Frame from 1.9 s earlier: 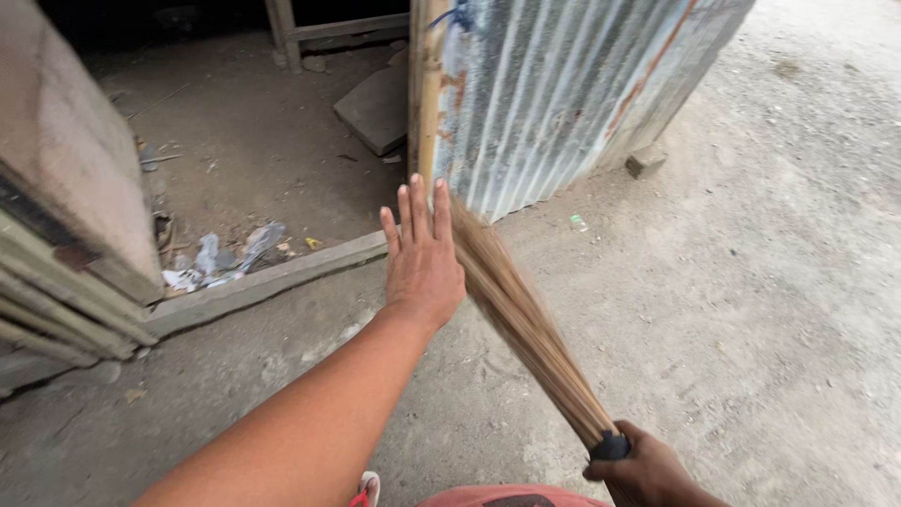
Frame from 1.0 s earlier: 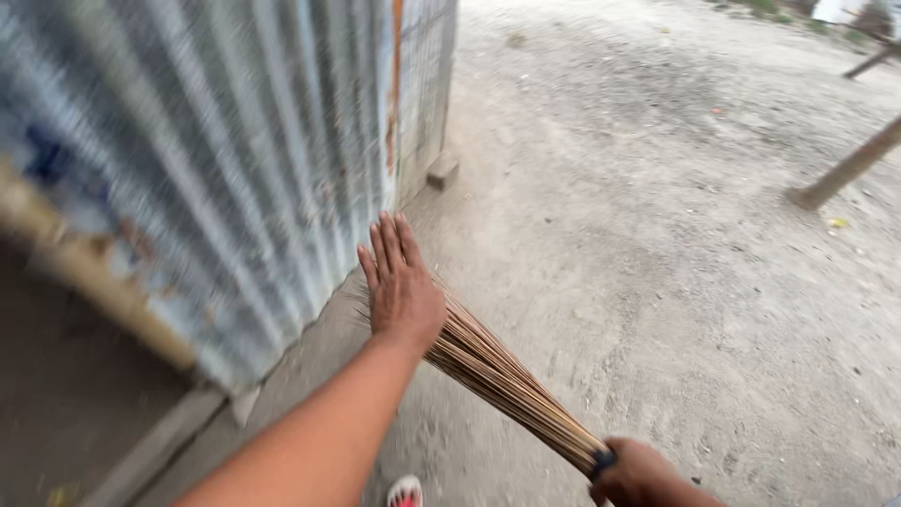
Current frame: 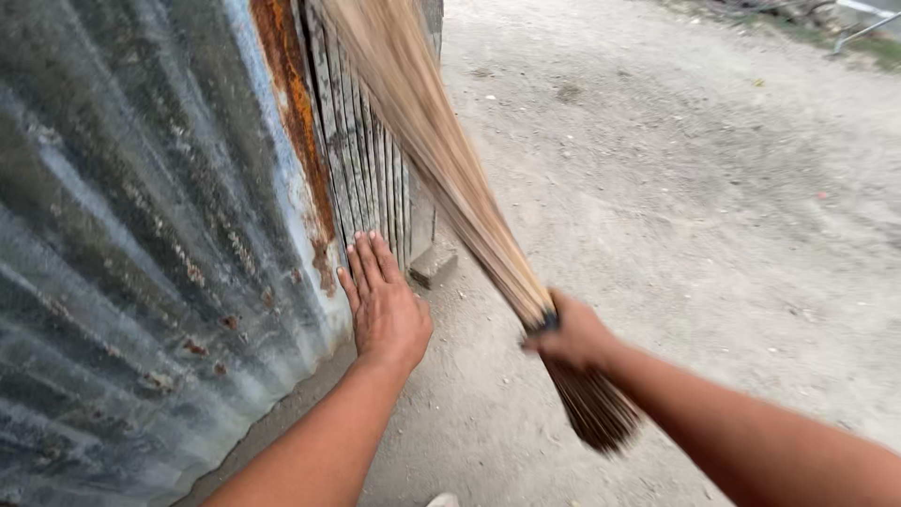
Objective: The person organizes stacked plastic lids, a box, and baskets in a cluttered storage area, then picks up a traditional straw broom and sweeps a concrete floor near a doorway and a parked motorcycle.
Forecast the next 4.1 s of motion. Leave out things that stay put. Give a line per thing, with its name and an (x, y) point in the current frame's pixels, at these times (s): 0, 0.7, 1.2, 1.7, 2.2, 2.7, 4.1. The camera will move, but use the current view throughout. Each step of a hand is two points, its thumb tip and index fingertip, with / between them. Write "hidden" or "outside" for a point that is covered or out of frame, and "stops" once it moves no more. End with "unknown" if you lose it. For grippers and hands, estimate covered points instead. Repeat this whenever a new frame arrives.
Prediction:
straw broom with black band: (486, 232) (637, 144) (514, 209) (582, 303) (710, 111) (556, 259) (696, 149)
left hand: (412, 295)/(367, 232) (464, 222)/(421, 180) (517, 251)/(474, 210) (526, 288)/(483, 243) (529, 311)/(481, 272) (524, 315)/(481, 265) (644, 168)/(622, 127)
right hand: (519, 346)/(543, 284) (654, 223)/(659, 209) (563, 267)/(554, 247) (634, 326)/(620, 318) (715, 151)/(700, 143) (601, 312)/(595, 295) (743, 171)/(714, 167)

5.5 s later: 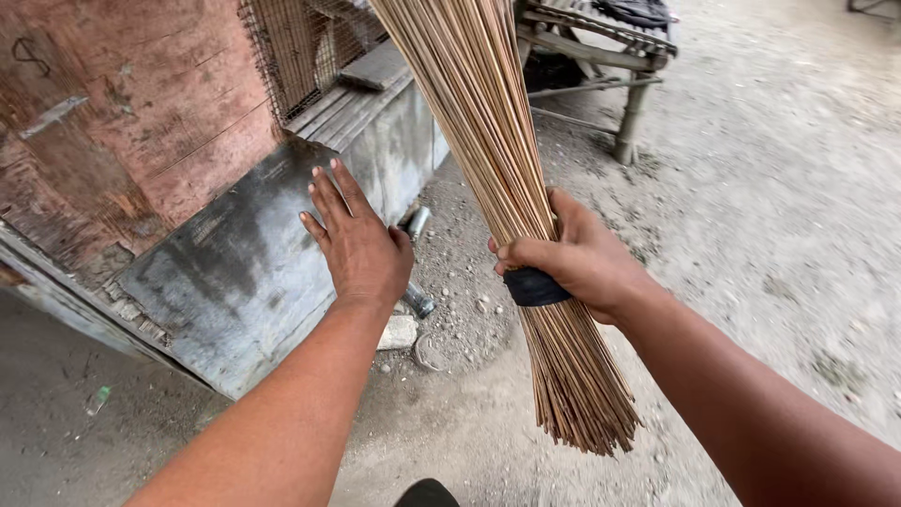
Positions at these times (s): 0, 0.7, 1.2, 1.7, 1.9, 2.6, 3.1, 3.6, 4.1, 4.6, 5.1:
straw broom with black band: (507, 190) (495, 40) (626, 64) (517, 107) (554, 162) (535, 74) outside (592, 113) (593, 33) (620, 193) (595, 52)
left hand: (392, 234)/(329, 166) (420, 135)/(369, 63) (513, 101)/(488, 35) (540, 118)/(521, 56) (543, 126)/(518, 62) (569, 105)/(555, 39) (570, 117)/(554, 55) (568, 121)/(551, 60) (573, 135)/(551, 83) (568, 129)/(549, 75) (578, 145)/(557, 86)
right hand: (507, 252)/(516, 205) (498, 83)/(511, 1) (661, 111)/(632, 49) (552, 156)/(518, 87) (597, 188)/(550, 147) (570, 126)/(536, 60) outside (628, 136)/(581, 87) (601, 60)/(587, 57) (686, 205)/(612, 175) (608, 83)/(589, 79)

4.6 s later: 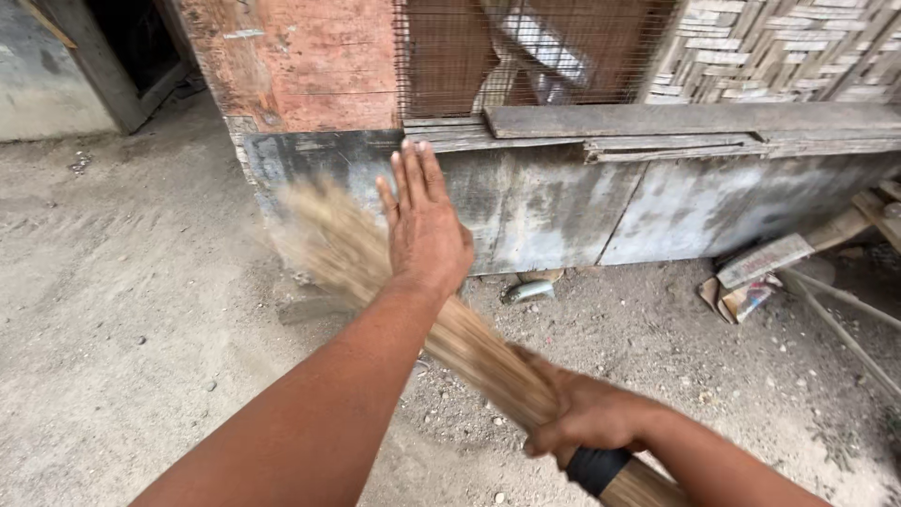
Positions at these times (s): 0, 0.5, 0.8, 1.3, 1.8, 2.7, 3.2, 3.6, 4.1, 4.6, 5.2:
straw broom with black band: (479, 355) (658, 205) (464, 340) (748, 23) (655, 213) (736, 206) outside (737, 229) (853, 10) (725, 225) (673, 154)
left hand: (454, 230)/(417, 146) (441, 250)/(409, 160) (416, 250)/(386, 161) (416, 243)/(407, 154) (545, 202)/(539, 116) (628, 208)/(629, 129) (651, 219)/(651, 137) (641, 218)/(642, 138) (643, 233)/(640, 153) (602, 264)/(584, 191) (597, 254)/(590, 168)
right hand: (527, 457)/(521, 343) (628, 247)/(651, 239) (509, 409)/(492, 301) (707, 73)/outside (657, 281)/(669, 185) (743, 269)/(757, 179) outside (753, 293)/(750, 208) (822, 74)/(855, 42) (760, 296)/(740, 201) (687, 219)/(691, 119)

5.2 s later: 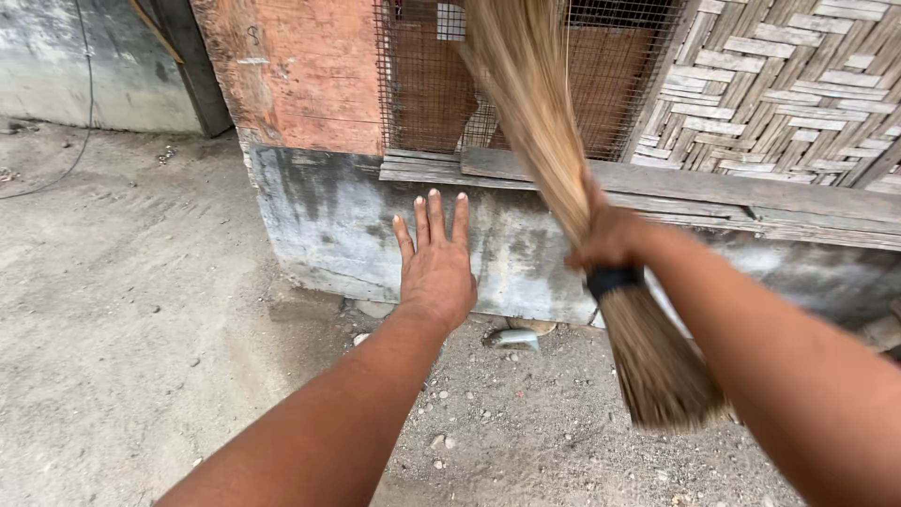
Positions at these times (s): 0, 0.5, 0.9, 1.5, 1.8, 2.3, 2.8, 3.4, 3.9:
straw broom with black band: (566, 197) (689, 101) (641, 90) (587, 90) (709, 152) (671, 41) (617, 92) (746, 147) (717, 171)
left hand: (456, 280)/(453, 194) (460, 274)/(463, 187) (466, 246)/(468, 155) (459, 188)/(488, 88) (473, 164)/(489, 63) (472, 176)/(484, 71) (468, 193)/(483, 93) (515, 186)/(527, 92) (559, 197)/(571, 106)
right hand: (571, 265)/(592, 165) (666, 170)/(691, 59) (658, 114)/(635, 117) (617, 114)/(589, 129) (733, 191)/(691, 176) (706, 41)/(676, 55) (640, 126)/(615, 90) (780, 169)/(713, 157) (780, 196)/(707, 212)

